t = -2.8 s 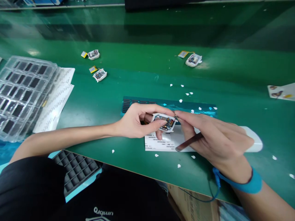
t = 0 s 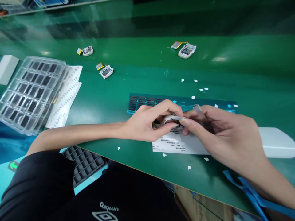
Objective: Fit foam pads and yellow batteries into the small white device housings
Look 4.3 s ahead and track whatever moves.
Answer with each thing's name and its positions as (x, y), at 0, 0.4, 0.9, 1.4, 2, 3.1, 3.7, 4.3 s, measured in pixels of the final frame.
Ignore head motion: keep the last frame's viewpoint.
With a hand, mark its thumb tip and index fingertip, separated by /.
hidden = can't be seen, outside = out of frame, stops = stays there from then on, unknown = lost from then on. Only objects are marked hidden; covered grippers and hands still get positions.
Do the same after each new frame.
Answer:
white device housing with yellow battery: (172, 122) (174, 121) (171, 121) (173, 122) (170, 123) (173, 125) (182, 181) (173, 145)
metal tweezers: (197, 121) (203, 114) (199, 122) (208, 119) (186, 143) (208, 117) (268, 117) (222, 108)
long white adhesive backing sheet: (221, 141) (221, 141) (221, 141) (221, 141) (221, 141) (221, 141) (221, 141) (211, 133)
left hand: (176, 126)/(178, 119) (177, 123)/(177, 116) (174, 123)/(176, 119) (178, 126)/(178, 118) (174, 124)/(174, 121) (180, 129)/(177, 121) (174, 173)/(167, 166) (169, 145)/(162, 140)

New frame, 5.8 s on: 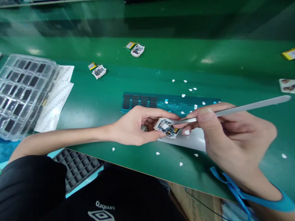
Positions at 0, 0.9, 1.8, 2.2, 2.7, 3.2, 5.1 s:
white device housing with yellow battery: (167, 128) (166, 128) (160, 122) (160, 124) (184, 138) (155, 92) (152, 103)
metal tweezers: (228, 111) (219, 111) (201, 107) (202, 115) (239, 118) hidden hidden
left hand: (166, 138)/(180, 122) (168, 133)/(178, 121) (161, 119)/(163, 118) (160, 122)/(160, 122) (165, 121)/(166, 122) (156, 94)/(151, 95) (157, 108)/(143, 110)
right hand: (195, 107)/(185, 126) (186, 112)/(180, 123) (176, 110)/(171, 115) (178, 115)/(166, 117) (194, 107)/(194, 92) unknown

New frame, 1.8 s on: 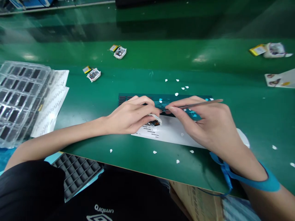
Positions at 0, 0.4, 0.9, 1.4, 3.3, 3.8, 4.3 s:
white device housing with yellow battery: (153, 121) (154, 123) (169, 135) (146, 93) (144, 103) (144, 101) (144, 100)
metal tweezers: (193, 105) (193, 112) (225, 113) hidden hidden (175, 147) (184, 142)
left hand: (156, 119)/(158, 117) (155, 121)/(156, 121) (158, 120)/(160, 121) (150, 94)/(145, 95) (151, 108)/(138, 110) (153, 105)/(143, 105) (158, 107)/(147, 99)
right hand: (170, 109)/(165, 114) (172, 113)/(161, 117) (186, 105)/(182, 92) unknown

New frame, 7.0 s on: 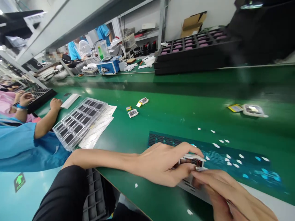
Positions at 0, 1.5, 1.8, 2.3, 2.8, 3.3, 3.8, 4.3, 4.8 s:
white device housing with yellow battery: (192, 162) (193, 166) (192, 166) (191, 161) (191, 167) (190, 171) (190, 167) (190, 166) (192, 171)
metal tweezers: hidden (206, 191) (208, 191) (215, 188) (224, 191) (222, 204) (213, 184) (204, 195) (228, 182)
left hand: (192, 166)/(201, 155) (187, 165)/(200, 164) (190, 166)/(203, 165) (189, 162)/(199, 165) (200, 178)/(197, 176) (206, 184)/(195, 179) (191, 176)/(191, 162) (194, 173)/(188, 164) (195, 179)/(188, 171)
right hand: (210, 181)/(197, 164) (202, 177)/(202, 182) (202, 173)/(197, 169) (205, 170)/(200, 173) (209, 169)/(201, 171) (213, 178)/(194, 169) (211, 174)/(194, 163) (214, 181)/(195, 163) (194, 170)/(191, 177)

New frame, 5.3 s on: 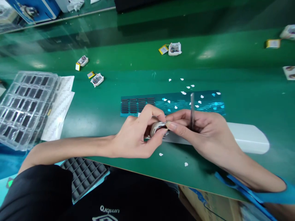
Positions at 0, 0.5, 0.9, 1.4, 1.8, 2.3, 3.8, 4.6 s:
white device housing with yellow battery: (159, 129) (161, 129) (161, 128) (157, 119) (154, 119) (154, 119) (165, 130) (153, 98)
metal tweezers: (192, 112) (189, 116) (189, 116) (213, 107) (204, 102) (186, 116) (210, 103) (245, 96)
left hand: (166, 134)/(162, 125) (166, 132)/(163, 123) (169, 131)/(166, 122) (164, 117)/(159, 116) (158, 117)/(155, 116) (159, 117)/(156, 116) (167, 139)/(176, 124) (152, 99)/(156, 94)
right hand: (162, 125)/(162, 126) (163, 122)/(161, 127) (164, 121)/(163, 129) (188, 102)/(183, 127) (177, 102)/(175, 124) (167, 123)/(166, 135) (183, 104)/(178, 118) (236, 87)/(207, 99)

